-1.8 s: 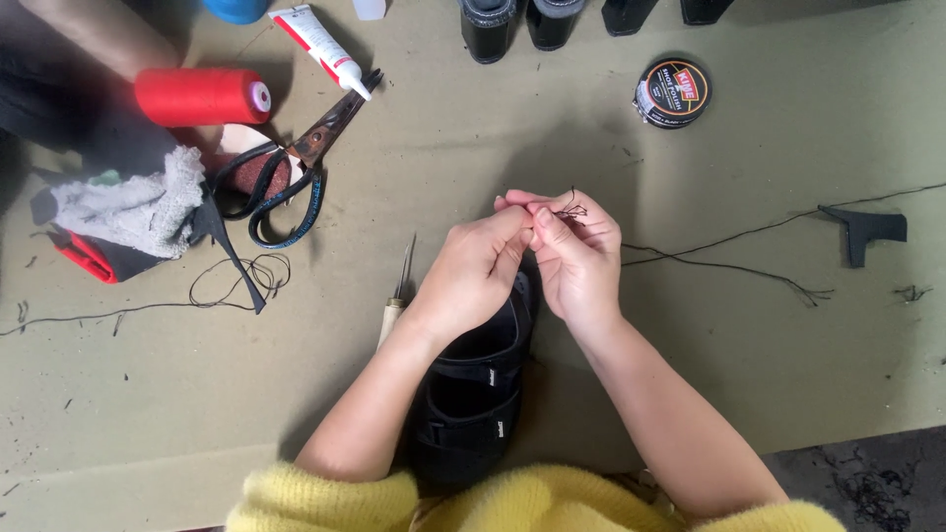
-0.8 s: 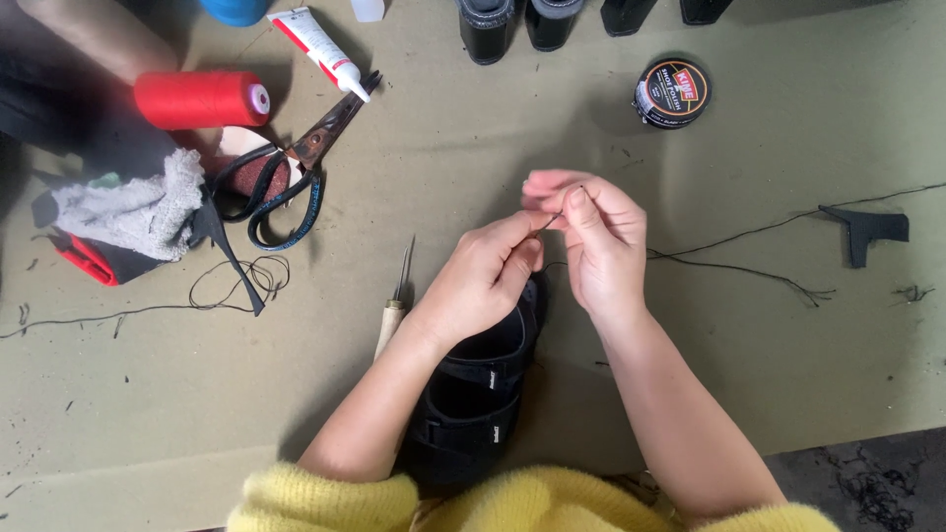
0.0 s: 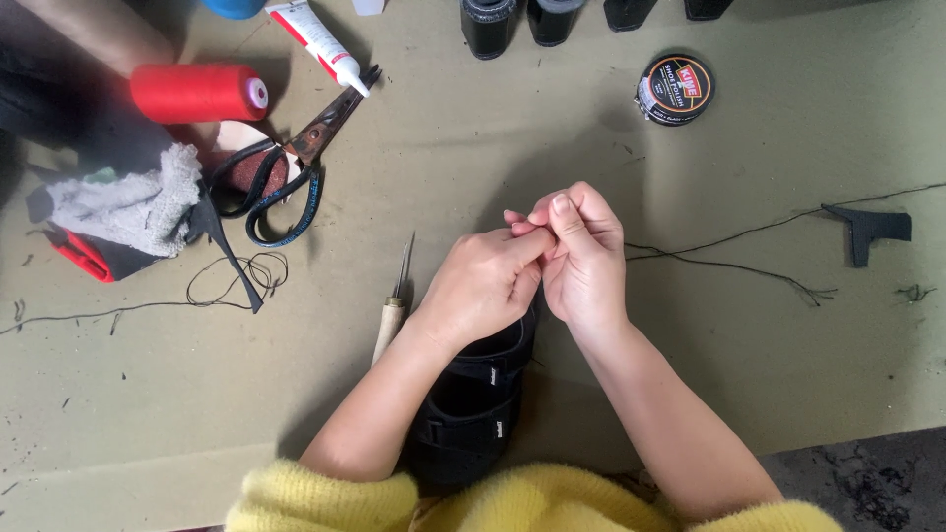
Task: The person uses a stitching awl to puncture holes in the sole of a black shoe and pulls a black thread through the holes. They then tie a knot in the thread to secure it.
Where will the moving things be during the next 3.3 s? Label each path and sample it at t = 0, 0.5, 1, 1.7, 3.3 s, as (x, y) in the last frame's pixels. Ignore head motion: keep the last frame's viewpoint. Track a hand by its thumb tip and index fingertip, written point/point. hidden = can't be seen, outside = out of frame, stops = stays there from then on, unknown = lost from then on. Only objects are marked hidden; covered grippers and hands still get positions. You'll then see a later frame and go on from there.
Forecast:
black stitching thread: (547, 229) (519, 209) (500, 218) (499, 228) (641, 219)
left hand: (533, 258)/(537, 271) (511, 214)/(528, 217) (499, 196)/(515, 186) (486, 192)/(517, 190) (513, 269)/(547, 285)
right hand: (559, 196)/(553, 222) (587, 177)/(532, 176) (494, 240)/(503, 218) (513, 234)/(503, 206) (707, 131)/(744, 140)

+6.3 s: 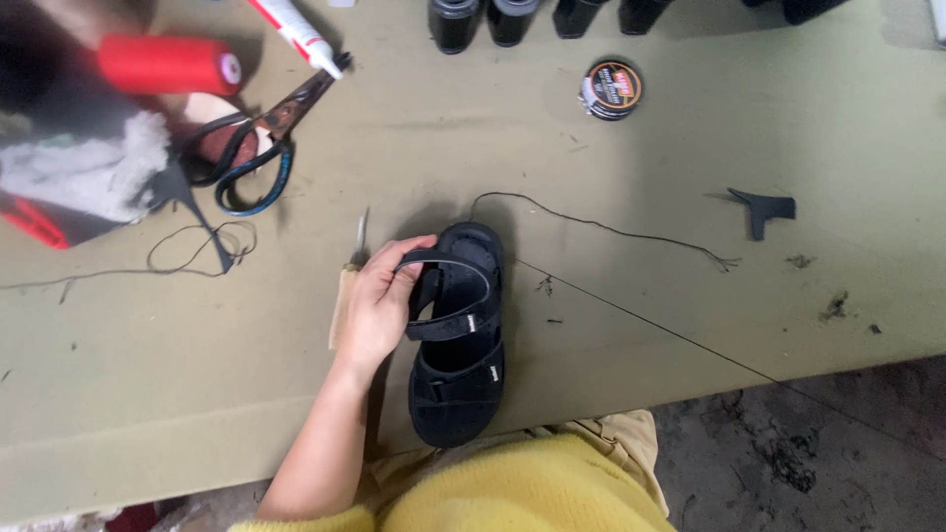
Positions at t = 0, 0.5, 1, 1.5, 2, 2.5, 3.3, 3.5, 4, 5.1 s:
black sandal: (458, 334) (456, 335) (448, 319) (458, 297) (456, 294) (457, 283) (461, 295) (463, 296) (465, 296) (463, 264)
stitching awl with wooden handle: (350, 275) (350, 275) (350, 275) (342, 276) (337, 288) (439, 328) (442, 324) (442, 322) (449, 314) (460, 307)
black stitching thread: hidden hidden (585, 355) (587, 376) stops
left hand: (417, 257)/(438, 242) (409, 260)/(432, 241) (406, 259)/(420, 228) (374, 311)/(341, 269) (359, 284)/(339, 245) (427, 329)/(427, 280) (440, 319)/(427, 279) (442, 316)/(427, 276) (453, 303)/(431, 267) (458, 288)/(441, 268)

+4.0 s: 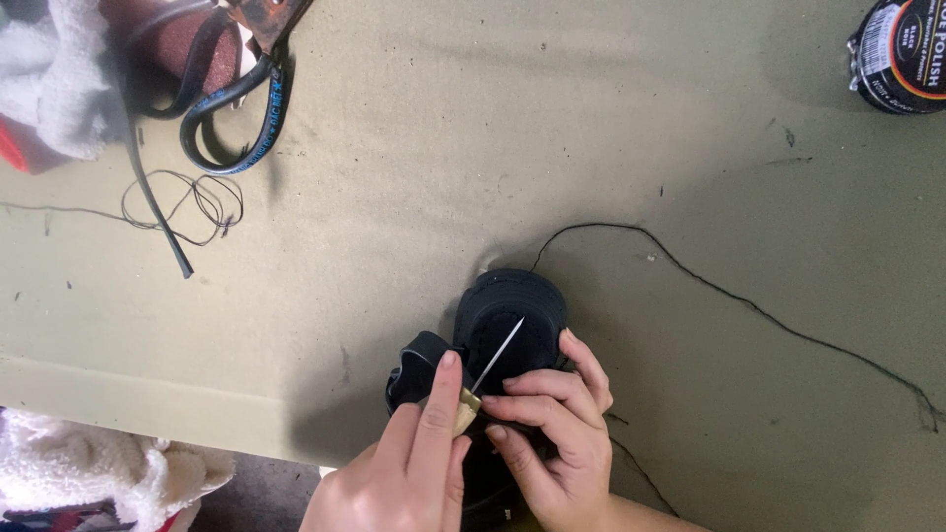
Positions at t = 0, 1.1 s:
black sandal: (495, 384) (504, 343)
stitching awl with wooden handle: (467, 402) (490, 381)
left hand: (464, 431)/(449, 355) (485, 385)/(473, 330)
right hand: (496, 422)/(492, 406) (516, 378)/(493, 400)

